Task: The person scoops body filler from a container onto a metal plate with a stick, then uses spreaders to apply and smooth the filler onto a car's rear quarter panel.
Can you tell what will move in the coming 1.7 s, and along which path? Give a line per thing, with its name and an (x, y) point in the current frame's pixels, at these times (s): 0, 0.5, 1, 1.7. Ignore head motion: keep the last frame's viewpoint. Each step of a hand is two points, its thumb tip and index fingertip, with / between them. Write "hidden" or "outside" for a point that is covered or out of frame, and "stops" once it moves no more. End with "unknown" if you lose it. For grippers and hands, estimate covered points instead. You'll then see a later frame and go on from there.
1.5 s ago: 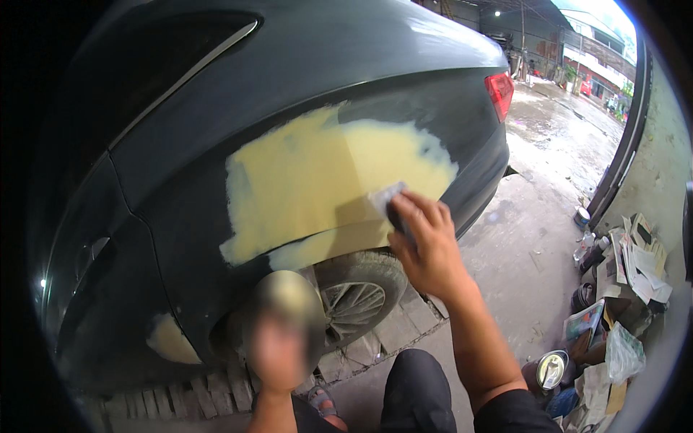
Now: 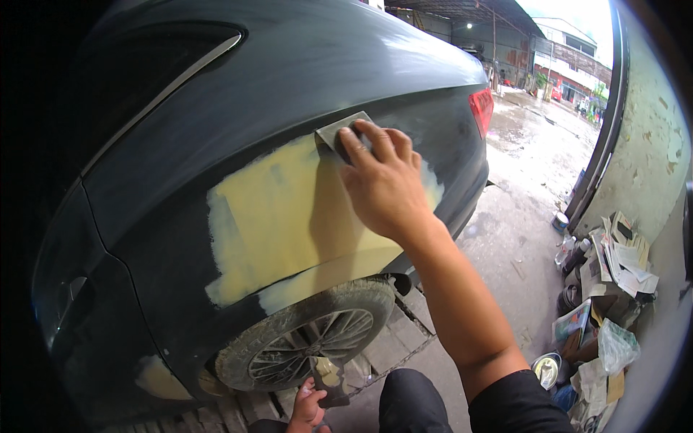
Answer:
metal spreader with black grip: (344, 133) (344, 134) (346, 179) (360, 252)
right hand: (352, 172)/(349, 133) (350, 174)/(347, 137) (359, 213)/(351, 176) (362, 283)/(361, 249)

